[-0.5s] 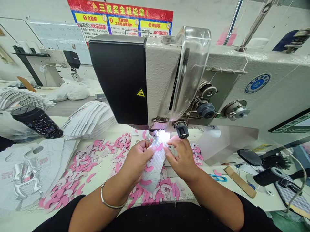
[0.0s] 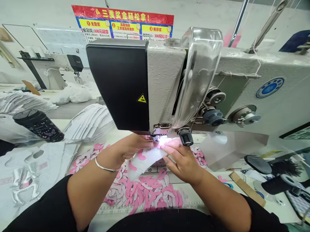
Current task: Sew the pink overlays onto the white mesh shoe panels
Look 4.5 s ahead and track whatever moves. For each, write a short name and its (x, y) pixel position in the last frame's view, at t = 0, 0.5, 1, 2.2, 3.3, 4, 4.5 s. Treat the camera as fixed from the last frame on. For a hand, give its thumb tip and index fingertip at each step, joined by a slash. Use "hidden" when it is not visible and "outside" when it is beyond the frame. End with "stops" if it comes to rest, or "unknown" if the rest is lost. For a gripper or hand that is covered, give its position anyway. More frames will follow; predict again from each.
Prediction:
white mesh shoe panel: (146, 161) (152, 157) (154, 155) (165, 146) (163, 146) (163, 149) (161, 149)
left hand: (161, 146)/(159, 142) (159, 143)/(158, 145) (159, 144)/(159, 146) (158, 154)/(162, 147) (155, 152)/(161, 148) (153, 148)/(158, 147) (151, 147)/(155, 145)
right hand: (166, 156)/(161, 146) (166, 157)/(161, 147) (166, 155)/(161, 147) (174, 149)/(170, 141) (173, 151)/(164, 146) (168, 158)/(160, 148) (164, 159)/(159, 147)

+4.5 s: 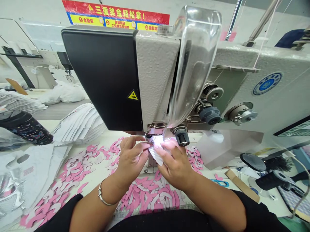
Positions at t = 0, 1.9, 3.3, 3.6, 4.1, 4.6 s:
white mesh shoe panel: (157, 150) (145, 139) hidden (137, 137) stops
white mesh shoe panel: (14, 182) outside (183, 161) (176, 151) (179, 152) (179, 150)
left hand: (147, 148)/(151, 146) outside (150, 147)/(148, 147) (140, 161)/(139, 166) (132, 178)/(134, 174) (129, 182)/(130, 180)
right hand: (160, 160)/(155, 148) (167, 139)/(167, 138) (191, 137)/(186, 134) (195, 144)/(191, 145) (192, 160)/(195, 163) (192, 159)/(195, 163)

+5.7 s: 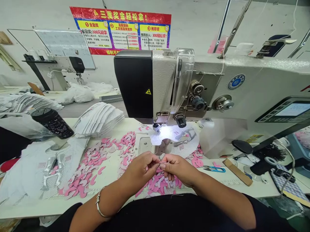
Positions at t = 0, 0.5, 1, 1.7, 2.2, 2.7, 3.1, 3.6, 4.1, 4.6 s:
white mesh shoe panel: (178, 138) (178, 138) (178, 138) (166, 138) (166, 138) (166, 138) (166, 138) (162, 139) stops
curved pink overlay: (159, 163) (149, 151) (154, 148) (157, 139) (157, 139) (158, 138) (160, 139) (160, 137) stops
left hand: (158, 163)/(159, 166) (145, 151)/(149, 150) (154, 147)/(151, 146) (158, 135)/(154, 137) (158, 136)/(154, 138) (158, 136)/(155, 138) (160, 136)/(157, 132) stops
right hand: (157, 164)/(161, 168) (190, 170)/(185, 165) (158, 152)/(160, 156) (167, 141)/(162, 140) (165, 146)/(158, 143) (165, 145)/(159, 144) (167, 145)/(161, 145) (167, 141)/(162, 142) stops

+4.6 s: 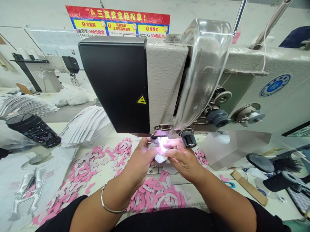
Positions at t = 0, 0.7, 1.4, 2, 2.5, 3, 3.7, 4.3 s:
white mesh shoe panel: (163, 152) (166, 155) (177, 157) (176, 158) (176, 158) (165, 160) (179, 149) (179, 149)
left hand: (161, 147)/(158, 142) (160, 146)/(156, 142) (157, 143)/(153, 144) (156, 143)/(152, 144) (151, 149)/(150, 153) (156, 158)/(153, 162) (148, 144)/(149, 151) (159, 175)/(160, 173)
right hand: (170, 154)/(162, 155) (168, 153)/(159, 150) (168, 157)/(160, 147) (167, 156)/(161, 147) (168, 153)/(164, 146) (170, 152)/(166, 145) (172, 171)/(167, 170) (167, 173)/(165, 173)

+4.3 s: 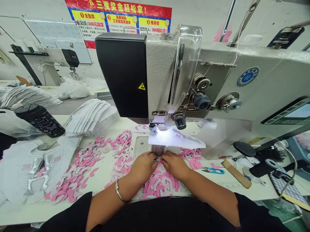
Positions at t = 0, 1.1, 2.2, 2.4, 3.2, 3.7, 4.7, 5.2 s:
white mesh shoe panel: (174, 139) (165, 142) (164, 142) (164, 142) (163, 139) stops
curved pink overlay: (158, 160) (156, 141) (156, 141) (156, 140) (158, 137) (157, 136) (156, 134) (156, 133)
left hand: (156, 162)/(157, 160) (155, 137)/(151, 140) (156, 136)/(151, 141) (157, 136)/(151, 136) (159, 135)/(156, 134) (158, 135)/(156, 135) (158, 134)/(156, 134) (157, 134)/(154, 137)
right hand: (163, 160)/(162, 161) (160, 153)/(161, 142) (165, 152)/(158, 144) (166, 152)/(159, 145) (168, 148)/(161, 143) (169, 147)/(162, 141) (168, 147)/(162, 139) (165, 147)/(159, 139)

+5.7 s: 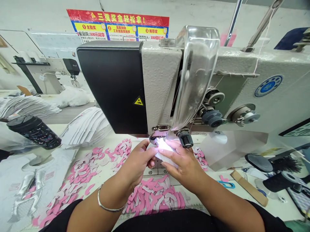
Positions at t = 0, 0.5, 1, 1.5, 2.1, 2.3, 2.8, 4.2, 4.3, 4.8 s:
white mesh shoe panel: (166, 151) (166, 149) (165, 148) (163, 146) (164, 162) (164, 162) (161, 160) (173, 158) stops
curved pink overlay: hidden hidden hidden hidden (151, 180) (151, 180) (156, 189) (158, 180) stops
left hand: (160, 147)/(158, 148) (156, 143)/(154, 146) (157, 142)/(154, 146) (155, 150)/(154, 148) (143, 133)/(144, 139) (147, 138)/(144, 141) (141, 161)/(138, 160) (105, 166)/(105, 168) (105, 165)/(104, 171) (98, 155)/(101, 154)
right hand: (163, 162)/(160, 150) (164, 159)/(162, 149) (172, 157)/(162, 147) (178, 151)/(164, 144) (175, 170)/(162, 169) (175, 178)/(164, 171) (170, 158)/(163, 149) (189, 161)/(187, 159) (189, 161)/(187, 158) (203, 158)/(200, 153)

